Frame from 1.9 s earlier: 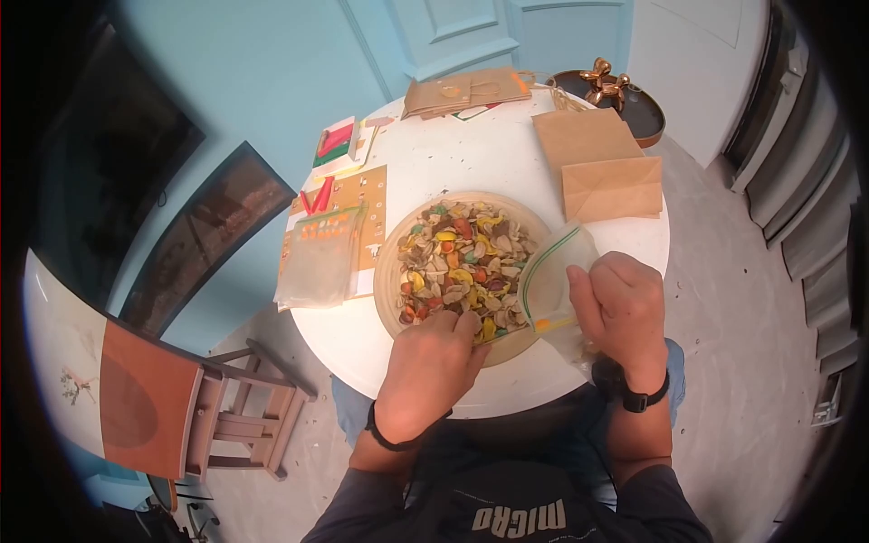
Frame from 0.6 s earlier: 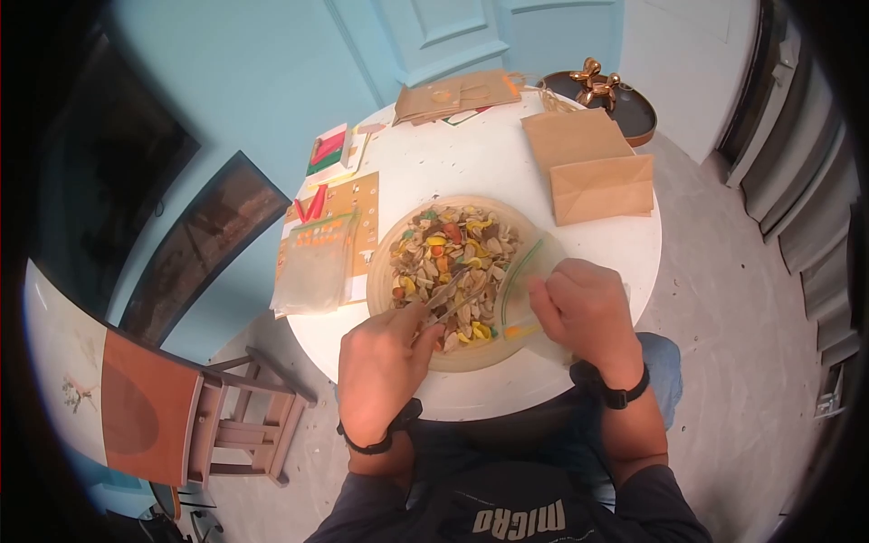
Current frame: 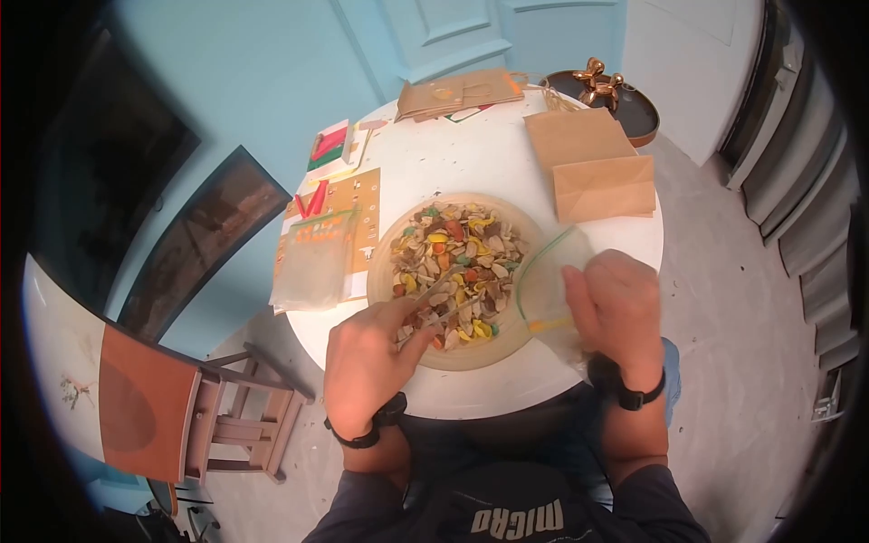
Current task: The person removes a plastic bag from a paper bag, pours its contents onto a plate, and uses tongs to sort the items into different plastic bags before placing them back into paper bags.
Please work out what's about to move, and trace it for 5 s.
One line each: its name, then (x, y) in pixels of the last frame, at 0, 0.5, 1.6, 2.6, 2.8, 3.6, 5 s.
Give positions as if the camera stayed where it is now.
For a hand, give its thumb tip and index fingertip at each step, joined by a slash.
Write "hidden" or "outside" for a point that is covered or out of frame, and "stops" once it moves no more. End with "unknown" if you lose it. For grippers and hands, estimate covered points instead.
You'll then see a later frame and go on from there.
metal tongs: (429, 301) (406, 316) (433, 298) (442, 305) (443, 305) (472, 289) (444, 323)
clear zip bag with green seal: (554, 292) (546, 290) (542, 294) (542, 293) (542, 293) (535, 294) (543, 291)
left hand: (427, 334)/(410, 308) (402, 345)/(385, 323) (419, 323)/(409, 316) (434, 332)/(420, 319) (433, 326)/(419, 321) (461, 324)/(445, 297) (438, 341)/(421, 339)
right hand: (567, 269)/(596, 295) (557, 264)/(587, 294) (544, 275)/(572, 299) (546, 275)/(575, 299) (545, 275)/(574, 299) (537, 279)/(565, 300) (548, 272)/(577, 297)

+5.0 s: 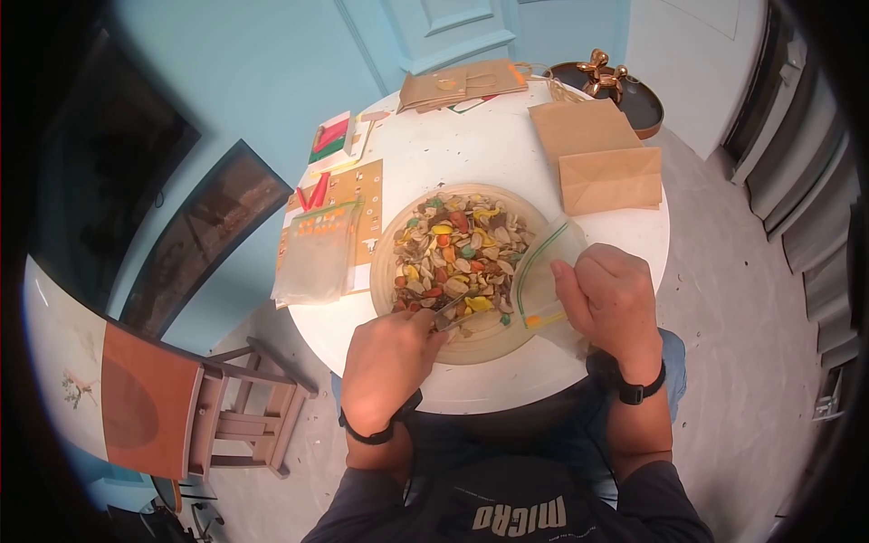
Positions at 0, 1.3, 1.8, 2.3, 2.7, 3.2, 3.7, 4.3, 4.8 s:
metal tongs: (449, 316) (436, 301) (431, 298) (436, 291) (471, 289) (430, 302) (435, 302) (457, 295) (409, 311)
left hand: (443, 335)/(425, 333) (429, 330)/(410, 319) (425, 317)/(409, 319) (425, 315)/(415, 305) (469, 325)/(453, 300) (429, 331)/(411, 316) (430, 319)/(414, 320) (451, 314)/(437, 308) (402, 340)/(385, 313)

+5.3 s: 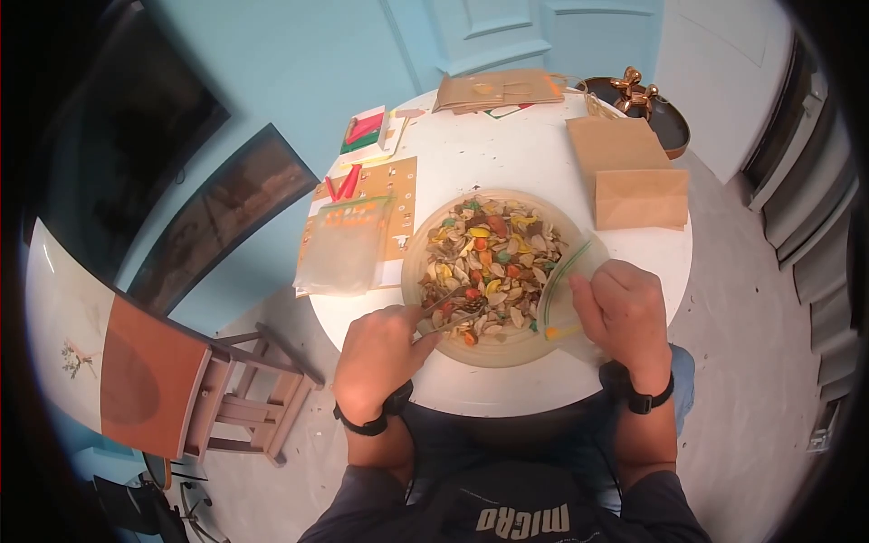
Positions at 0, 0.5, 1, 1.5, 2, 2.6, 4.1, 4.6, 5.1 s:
metal tongs: (433, 314) (449, 311) (522, 307) (402, 302) (432, 311) (437, 305) (424, 297) (423, 289) (460, 296)
left hand: (431, 339)/(422, 314) (438, 333)/(429, 316) (513, 340)/(502, 316) (396, 326)/(379, 330) (433, 332)/(416, 322) (430, 322)/(416, 323) (427, 313)/(403, 313) (418, 307)/(402, 313) (446, 321)/(431, 313)

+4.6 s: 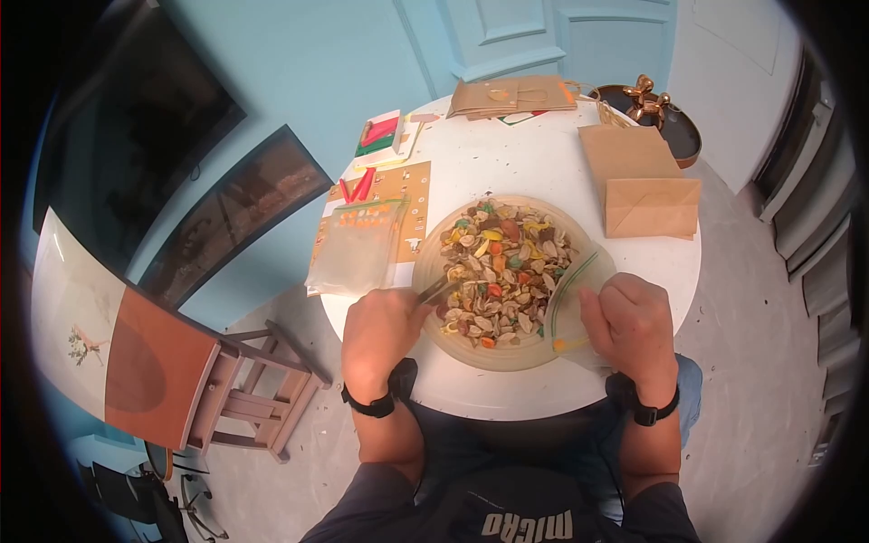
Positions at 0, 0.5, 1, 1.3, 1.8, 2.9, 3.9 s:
metal tongs: (433, 292) (469, 299) (427, 311) (426, 312) (436, 317) (480, 313) (435, 310)
left hand: (427, 309)/(412, 315) (455, 322)/(440, 314) (420, 335)/(402, 328) (416, 334)/(401, 331) (423, 339)/(411, 329) (480, 338)/(465, 316) (434, 324)/(423, 320)

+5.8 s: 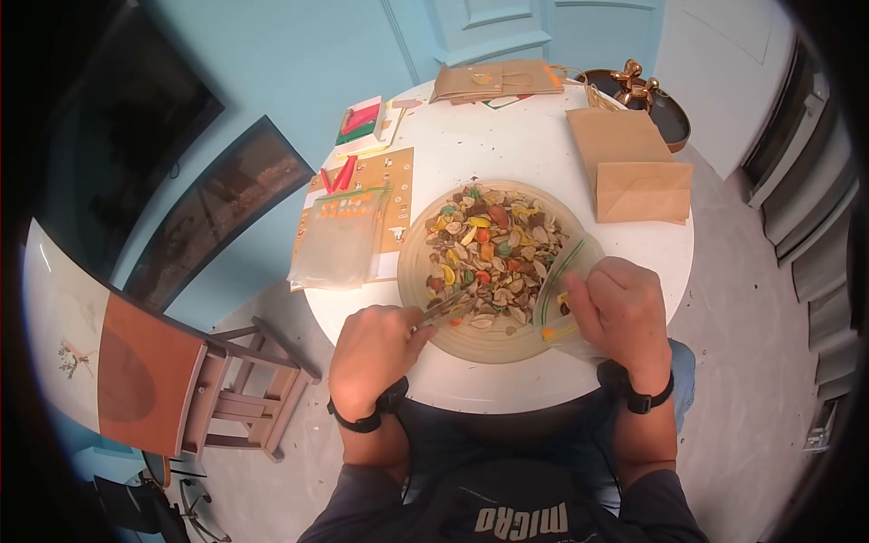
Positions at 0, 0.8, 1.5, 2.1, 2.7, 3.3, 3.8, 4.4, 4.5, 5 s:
metal tongs: (443, 310) (535, 308) (439, 303) (484, 311) (476, 305) (510, 287) (535, 300) (496, 297) (500, 299) (504, 294)
clear zip bag with green seal: (568, 297) (573, 296) (575, 296) (597, 296) (583, 291) (608, 297) (636, 293) (619, 294) stops
left hand: (429, 331)/(417, 327) (520, 333)/(506, 306) (429, 334)/(416, 311) (482, 333)/(461, 319) (462, 321)/(446, 319) (506, 318)/(489, 293) (537, 317)/(519, 295) (493, 322)/(468, 311) (502, 315)/(479, 301) (496, 313)/(475, 312)
right hand: (569, 278)/(594, 302) (573, 280)/(600, 304) (579, 278)/(604, 302) (614, 269)/(638, 299) (586, 275)/(610, 298) (627, 266)/(651, 296) (663, 257)/(682, 297) (637, 264)/(659, 298) stops

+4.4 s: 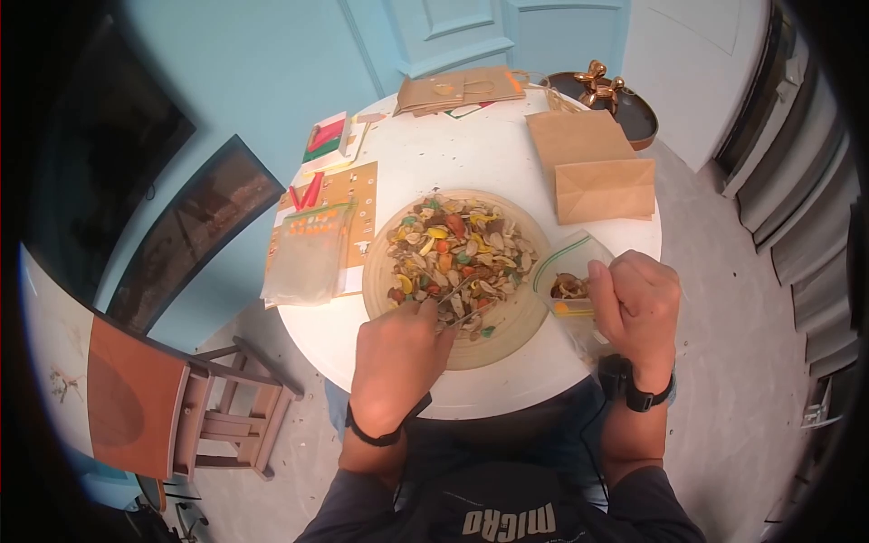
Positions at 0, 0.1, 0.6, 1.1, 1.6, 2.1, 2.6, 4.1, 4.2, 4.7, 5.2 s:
metal tongs: (455, 305) (460, 307) (464, 301) (449, 300) (458, 297) (466, 288) (455, 291) (429, 316) (429, 317) (434, 303) (438, 315)
clear zip bag with green seal: (574, 295) (572, 294) (573, 295) (552, 302) (560, 301) (561, 301) (556, 300) (540, 300) (532, 306) stops
left hand: (453, 330)/(429, 320) (463, 322)/(440, 310) (457, 321)/(436, 321) (433, 331)/(419, 319) (464, 322)/(445, 300) (469, 309)/(449, 306) (446, 313)/(431, 309) (424, 337)/(409, 324) (424, 336)/(408, 324) (418, 327)/(407, 320) (441, 345)/(425, 316)
right hand: (592, 264)/(617, 296) (590, 265)/(615, 297) (586, 266)/(611, 299) (550, 288)/(578, 313) (570, 280)/(595, 308) (571, 277)/(595, 308) (561, 271)/(587, 300) (549, 286)/(580, 313) (539, 292)/(571, 318) (535, 278)/(562, 300) (550, 278)/(580, 303)

